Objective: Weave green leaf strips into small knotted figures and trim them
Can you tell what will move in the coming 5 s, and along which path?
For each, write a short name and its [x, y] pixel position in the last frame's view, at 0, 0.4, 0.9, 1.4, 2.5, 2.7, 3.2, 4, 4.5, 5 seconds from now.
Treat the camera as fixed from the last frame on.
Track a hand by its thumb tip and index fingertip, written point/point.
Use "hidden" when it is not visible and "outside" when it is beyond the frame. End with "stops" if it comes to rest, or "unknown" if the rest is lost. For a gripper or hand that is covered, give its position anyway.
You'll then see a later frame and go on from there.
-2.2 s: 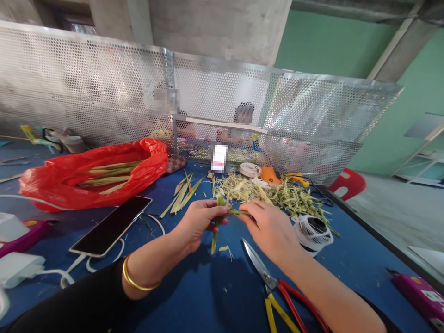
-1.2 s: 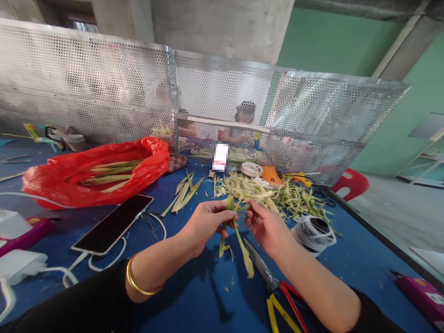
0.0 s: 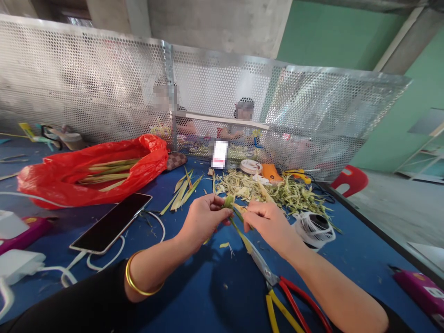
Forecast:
green leaf strip knotted figure: [230, 205] [235, 212] [237, 219] [240, 225] [248, 227] [249, 234] [258, 260] [251, 247] [226, 226] [222, 221]
left hand: [234, 211]/[227, 209] [239, 219]/[237, 218] [235, 226]/[245, 226] [236, 230]/[236, 240] [244, 234]/[253, 217] [247, 244]/[261, 232] [260, 271]/[273, 261] [257, 259]/[262, 259] [232, 231]/[236, 228] [231, 226]/[232, 224]
right hand: [246, 215]/[251, 234] [238, 212]/[243, 210] [241, 211]/[241, 219] [240, 211]/[241, 219] [244, 215]/[245, 218] [241, 219]/[242, 222] [250, 198]/[252, 202] [254, 191]/[250, 192] [238, 228]/[232, 236] [254, 208]/[245, 208]

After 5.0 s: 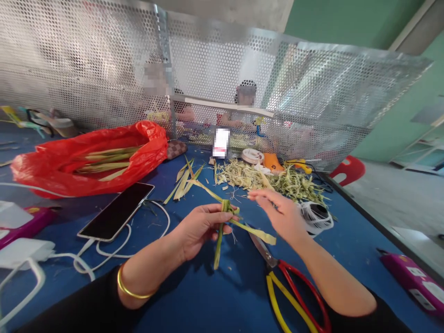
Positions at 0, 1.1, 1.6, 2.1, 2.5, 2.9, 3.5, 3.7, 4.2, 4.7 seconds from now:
green leaf strip knotted figure: [225, 211] [226, 210] [226, 209] [227, 209] [224, 207] [233, 219] [254, 243] [256, 245] [239, 218] [232, 208]
left hand: [234, 215]/[236, 214] [236, 214]/[232, 217] [233, 212]/[231, 206] [237, 213]/[234, 208] [230, 205]/[228, 202] [237, 208]/[240, 219] [262, 240]/[264, 252] [266, 242]/[266, 256] [242, 206]/[242, 214] [241, 211]/[239, 212]
right hand: [258, 198]/[248, 198] [226, 259]/[218, 250] [226, 274]/[213, 259] [239, 222]/[240, 232] [246, 220]/[251, 236] [250, 208]/[248, 219] [249, 208]/[256, 221] [248, 208]/[252, 218] [237, 235]/[252, 247] [244, 227]/[251, 242]

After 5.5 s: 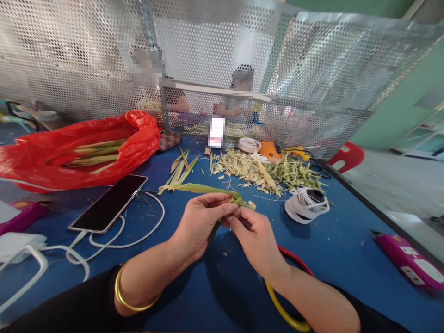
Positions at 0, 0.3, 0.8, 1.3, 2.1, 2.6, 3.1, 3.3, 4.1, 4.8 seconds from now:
green leaf strip knotted figure: [234, 199] [233, 201] [231, 202] [230, 202] [233, 215] [231, 219] [232, 210] [232, 211] [236, 221] [249, 237]
left hand: [240, 207]/[233, 200] [237, 207]/[233, 197] [235, 206]/[233, 196] [226, 204]/[234, 201] [241, 207]/[239, 218] [243, 214]/[241, 229] [238, 199]/[242, 216] [237, 196]/[242, 222] [248, 218]/[244, 231] [258, 236]/[250, 258]
right hand: [228, 214]/[227, 227] [227, 220]/[228, 230] [225, 225]/[226, 236] [241, 212]/[235, 211] [245, 206]/[241, 211] [255, 199]/[247, 205] [262, 192]/[256, 191] [241, 203]/[238, 220] [249, 197]/[253, 221] [240, 209]/[245, 220]

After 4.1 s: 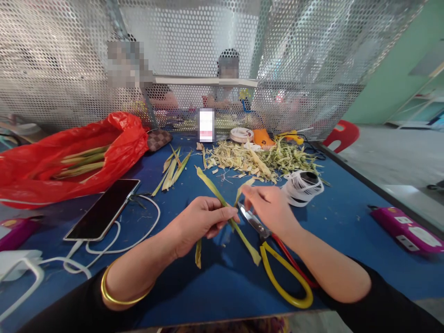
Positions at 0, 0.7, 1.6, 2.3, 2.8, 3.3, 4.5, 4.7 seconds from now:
green leaf strip knotted figure: [230, 213] [242, 227] [242, 230] [242, 221] [227, 204] [228, 191] [224, 195] [220, 197]
left hand: [240, 209]/[238, 222] [251, 225]/[245, 248] [249, 233]/[245, 248] [249, 215]/[246, 234] [233, 196]/[234, 211] [232, 197]/[237, 194] [229, 201]/[235, 198] [234, 202]/[230, 201]
right hand: [241, 187]/[248, 211] [231, 201]/[238, 211] [235, 196]/[243, 209] [233, 192]/[234, 204] [242, 192]/[239, 198] [223, 209]/[223, 219] [239, 200]/[239, 205] [238, 206]/[240, 216]

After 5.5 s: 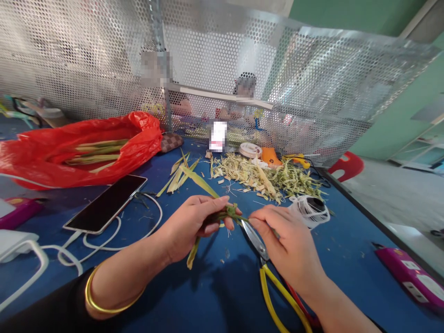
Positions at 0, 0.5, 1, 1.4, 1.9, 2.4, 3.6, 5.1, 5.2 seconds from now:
green leaf strip knotted figure: [230, 212] [238, 221] [235, 224] [242, 235] [242, 235] [232, 208] [223, 197] [231, 190] [232, 189]
left hand: [232, 198]/[240, 217] [246, 218]/[239, 237] [246, 225]/[238, 243] [250, 235]/[248, 254] [251, 231]/[248, 249] [237, 209]/[236, 216] [228, 193]/[229, 205] [236, 186]/[237, 191] [235, 184]/[235, 191]
right hand: [256, 218]/[251, 227] [242, 214]/[233, 209] [244, 213]/[239, 223] [238, 212]/[250, 223] [244, 204]/[241, 211] [241, 224]/[247, 238] [233, 196]/[226, 204] [238, 194]/[231, 191] [237, 197]/[232, 192]

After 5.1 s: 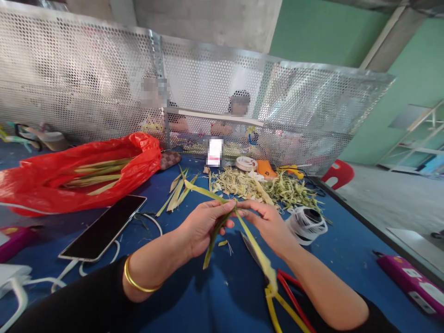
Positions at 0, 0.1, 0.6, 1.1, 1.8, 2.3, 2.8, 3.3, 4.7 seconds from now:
green leaf strip knotted figure: [232, 207] [232, 206] [236, 210] [230, 204] [233, 205] [232, 206] [235, 207] [238, 209] [227, 195]
left hand: [236, 203]/[237, 207] [235, 201]/[235, 208] [239, 206]/[241, 211] [232, 206]/[235, 204] [230, 205]/[237, 209] [232, 204]/[238, 209] [233, 207]/[239, 212] [237, 208]/[239, 211] [233, 195]/[237, 198]
right hand: [239, 211]/[231, 207] [238, 213]/[232, 208] [241, 212]/[240, 216] [246, 206]/[237, 206] [246, 206]/[245, 215] [241, 210]/[237, 212] [239, 213]/[239, 212] [239, 213]/[242, 214] [254, 213]/[251, 206]

